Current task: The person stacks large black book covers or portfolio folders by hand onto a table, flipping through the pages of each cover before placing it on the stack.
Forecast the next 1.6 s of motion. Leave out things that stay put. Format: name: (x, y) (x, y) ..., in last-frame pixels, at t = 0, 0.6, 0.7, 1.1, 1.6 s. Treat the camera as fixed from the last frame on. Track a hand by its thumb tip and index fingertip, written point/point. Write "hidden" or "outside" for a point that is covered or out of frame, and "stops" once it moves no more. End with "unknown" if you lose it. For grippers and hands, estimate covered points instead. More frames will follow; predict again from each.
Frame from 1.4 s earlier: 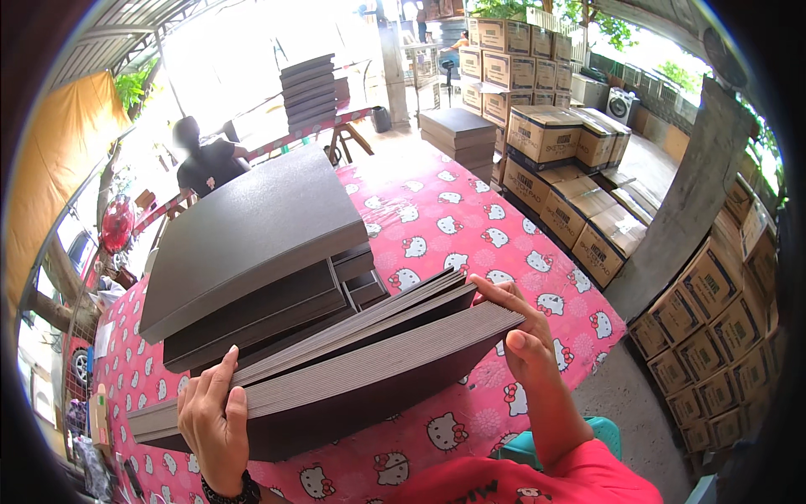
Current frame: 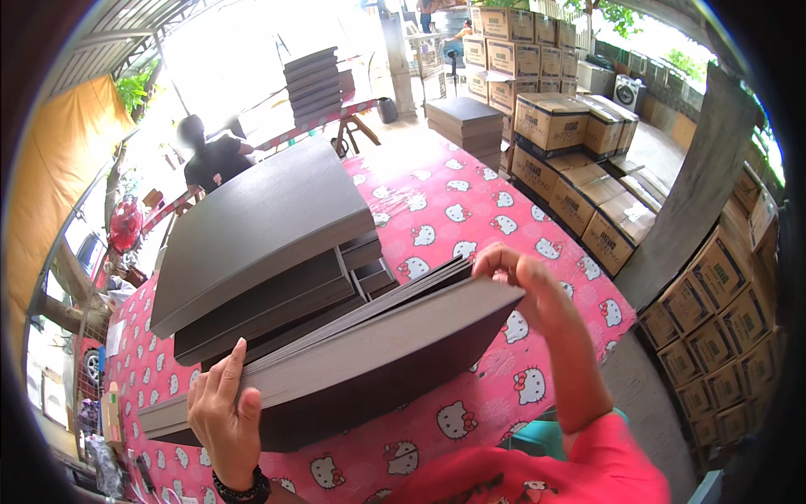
thick stack of black cover boards: (353, 365) (337, 400) (336, 409) (352, 417) (363, 419)
thin bunch of black cover sheets: (359, 315) (335, 346) (329, 344) (336, 302) (578, 218)
left hand: (265, 392)/(239, 348) (310, 443)/(264, 388) (310, 444)/(261, 399) (322, 455)/(260, 432) (325, 462)/(262, 442)
right hand: (520, 257)/(473, 270) (487, 225)/(461, 254) (453, 244)/(452, 233) (477, 218)/(482, 198) (697, 268)/(680, 267)

